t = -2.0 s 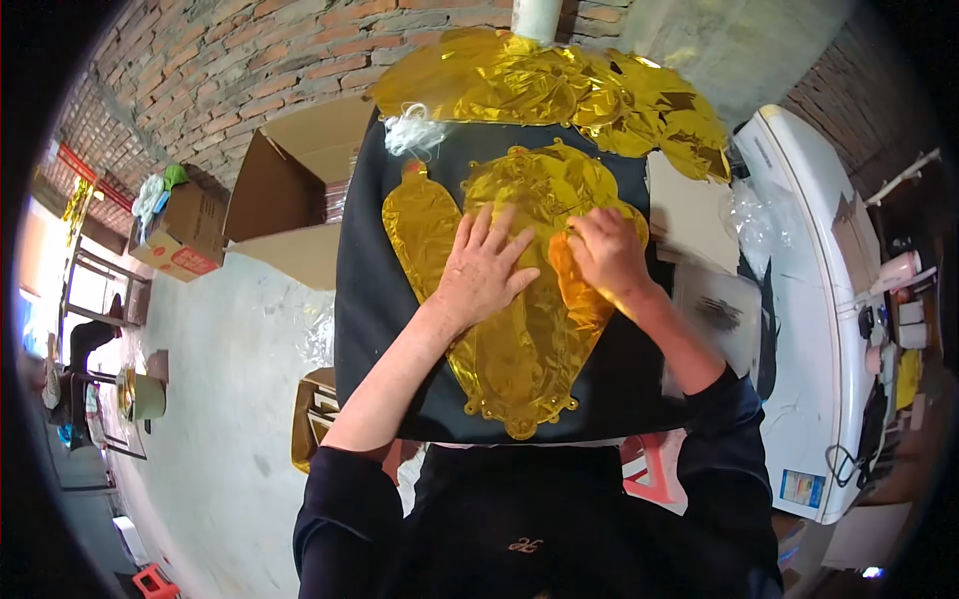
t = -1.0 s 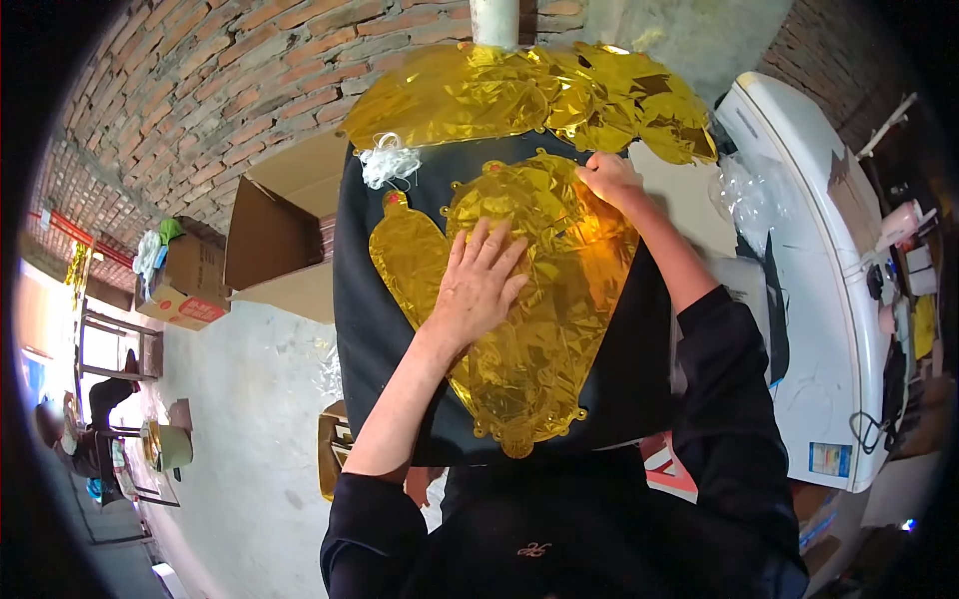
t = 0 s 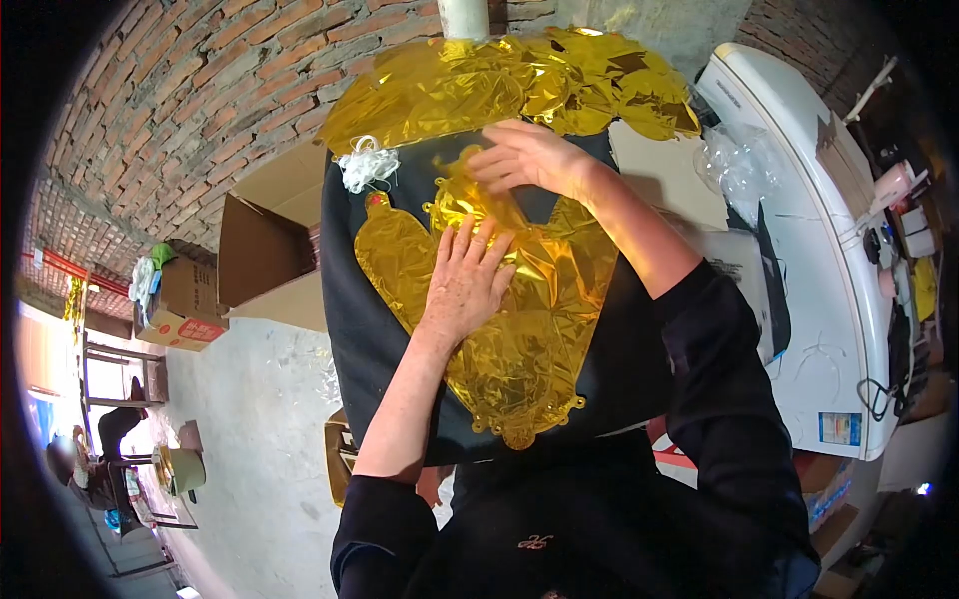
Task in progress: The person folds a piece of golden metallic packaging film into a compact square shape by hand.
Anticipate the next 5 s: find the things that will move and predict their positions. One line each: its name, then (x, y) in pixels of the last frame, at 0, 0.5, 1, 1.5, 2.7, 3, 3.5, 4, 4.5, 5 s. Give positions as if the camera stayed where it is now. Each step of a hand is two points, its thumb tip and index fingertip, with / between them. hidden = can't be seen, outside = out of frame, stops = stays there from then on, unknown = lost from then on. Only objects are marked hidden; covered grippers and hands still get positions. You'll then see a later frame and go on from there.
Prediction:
left hand: (509, 268)/(507, 231) (510, 268)/(507, 230) (509, 264)/(500, 225) (496, 217)/(498, 184) (490, 208)/(486, 174) (489, 208)/(487, 175) (490, 209)/(488, 176) (490, 210)/(485, 173) (489, 209)/(479, 161) (491, 203)/(479, 159)
right hand: (487, 131)/(484, 135) (522, 208)/(509, 203) (520, 222)/(506, 213) (515, 223)/(506, 219) (542, 226)/(530, 218) (548, 245)/(534, 242) (530, 218)/(517, 212) (512, 192)/(499, 185) (504, 179)/(510, 178) (489, 192)/(507, 190)

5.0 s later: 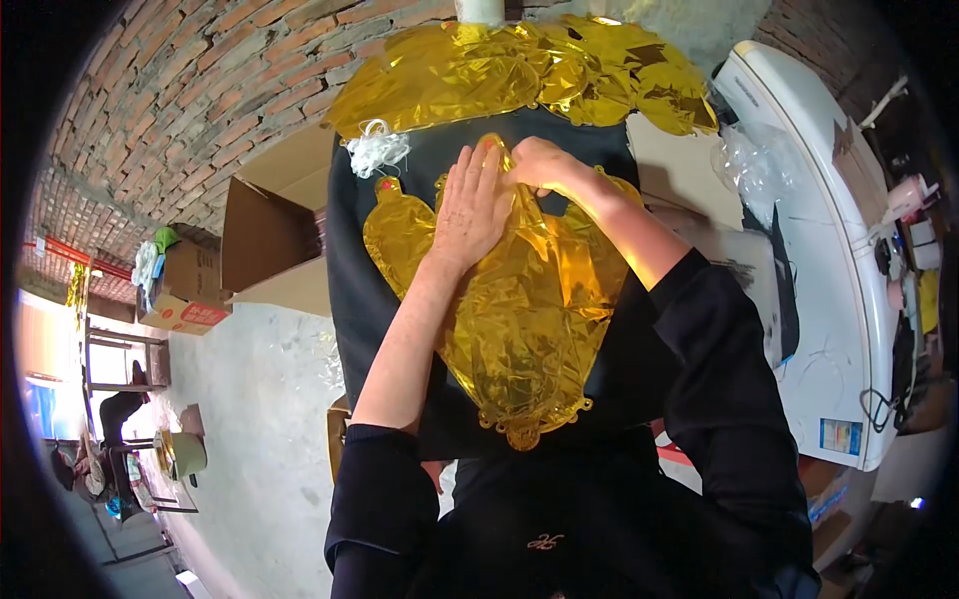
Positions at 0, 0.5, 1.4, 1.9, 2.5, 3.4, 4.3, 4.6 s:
left hand: (504, 192)/(494, 146) (442, 193)/(435, 158) (508, 226)/(509, 196) (507, 222)/(509, 193) (555, 256)/(549, 216) stops
right hand: (503, 181)/(520, 178) (513, 174)/(537, 179) (529, 173)/(536, 181) (542, 191)/(544, 190) (539, 195)/(546, 188) (533, 160)/(524, 155) (624, 233)/(642, 230) (621, 225)/(630, 229)

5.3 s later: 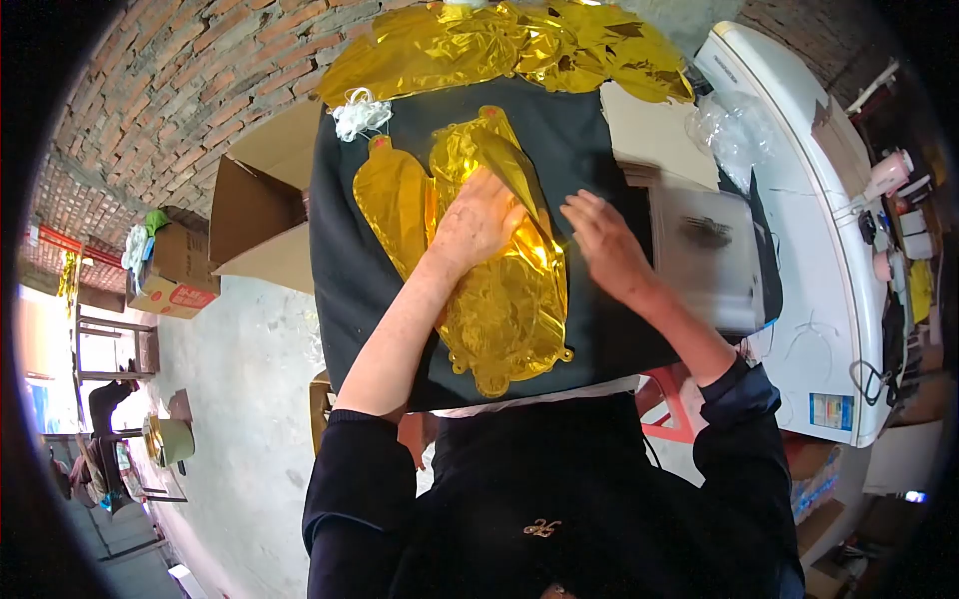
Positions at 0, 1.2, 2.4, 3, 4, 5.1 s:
left hand: (520, 209)/(518, 185) (485, 236)/(474, 238) (436, 333)/(446, 308) (439, 340)/(454, 317) (521, 210)/(519, 177) (527, 211)/(535, 178)
right hand: (584, 231)/(567, 207) (528, 284)/(526, 241) (526, 282)/(521, 237) (526, 285)/(520, 240) (524, 295)/(517, 247) (548, 381)/(546, 315)

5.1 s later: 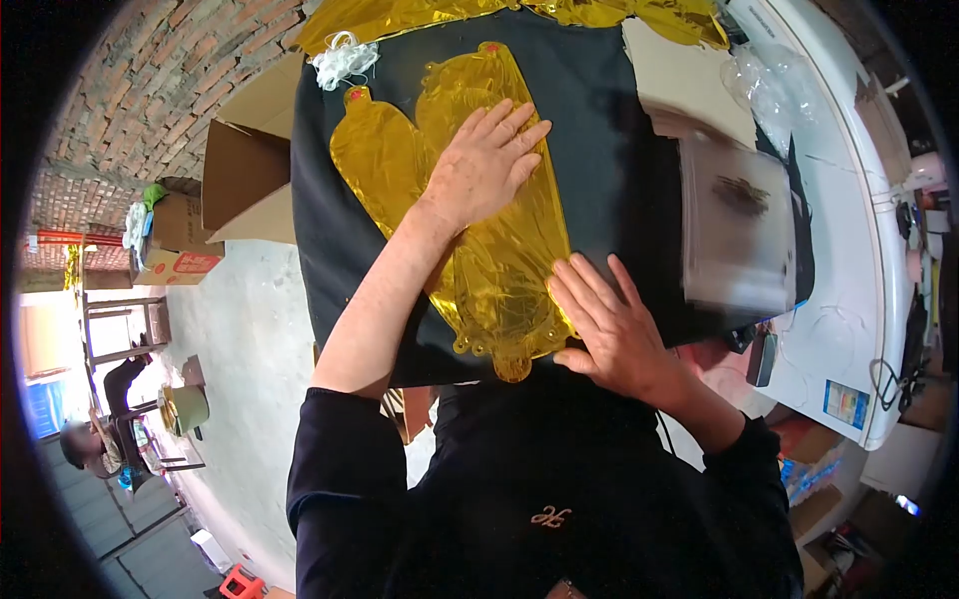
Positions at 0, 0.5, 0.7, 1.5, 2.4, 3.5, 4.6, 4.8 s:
left hand: (536, 159)/(545, 121) (532, 161)/(546, 122) (531, 162)/(537, 113) (388, 147)/(356, 105) (407, 190)/(388, 185) (477, 170)/(459, 167) (453, 205)/(455, 186) (449, 186)/(448, 154)
right hand: (556, 357)/(557, 283) (544, 205)/(539, 185) (529, 148)/(528, 141) (522, 175)/(501, 150) (518, 182)/(494, 149) (514, 188)/(492, 157) (516, 169)/(503, 128) (513, 172)/(503, 132)

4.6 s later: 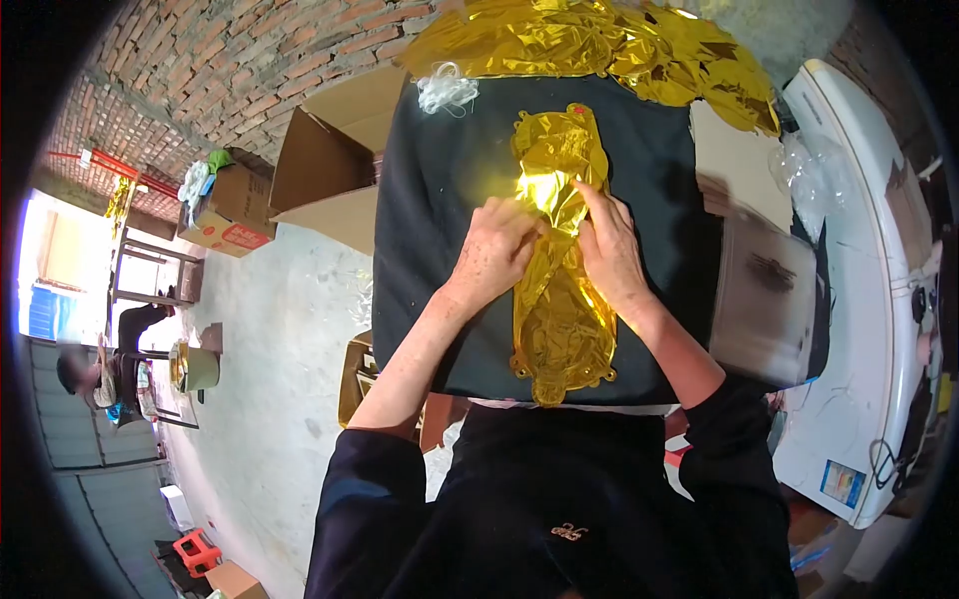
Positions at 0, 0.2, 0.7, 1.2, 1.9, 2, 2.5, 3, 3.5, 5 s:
left hand: (526, 242)/(532, 226) (528, 225)/(532, 198) (528, 224)/(520, 176) (532, 247)/(529, 193) (546, 272)/(547, 213) (556, 263)/(551, 202) (554, 254)/(533, 193) (573, 235)/(561, 187) stops
right hand: (586, 222)/(582, 185) (582, 225)/(580, 188) (575, 229)/(574, 192) (574, 231)/(573, 199) (579, 230)/(576, 204) (579, 231)/(575, 205) (576, 233)/(573, 207) (580, 235)/(573, 207) (582, 194)/(580, 170) (563, 180)/(549, 138)

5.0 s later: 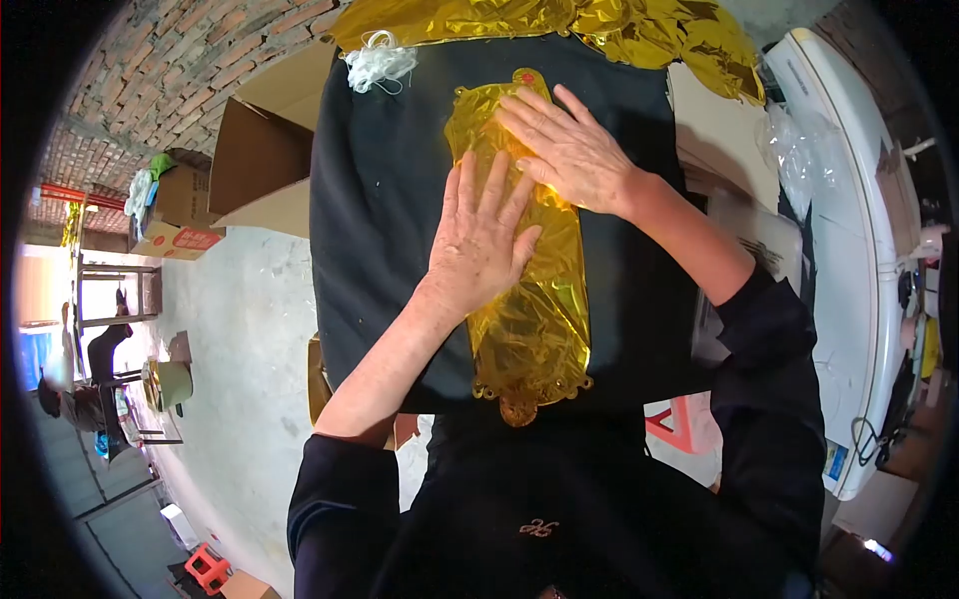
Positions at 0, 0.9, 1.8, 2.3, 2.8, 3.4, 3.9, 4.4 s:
gold foil balloon: (523, 244) (522, 244) (521, 251) (518, 243) (520, 250) (518, 244) (519, 251) (520, 270)
left hand: (534, 228)/(526, 170) (541, 234)/(530, 178) (543, 318)/(529, 241) (578, 329)/(580, 252) (574, 328)/(583, 259) (577, 329)/(583, 257) (573, 330)/(575, 247) (565, 320)/(557, 226)
right hand: (520, 160)/(502, 110) (464, 131)/(471, 97) (466, 147)/(476, 98) (461, 145)/(472, 100) (501, 105)/(497, 82) (578, 260)/(559, 199) (597, 329)/(585, 251) (555, 409)/(545, 365)

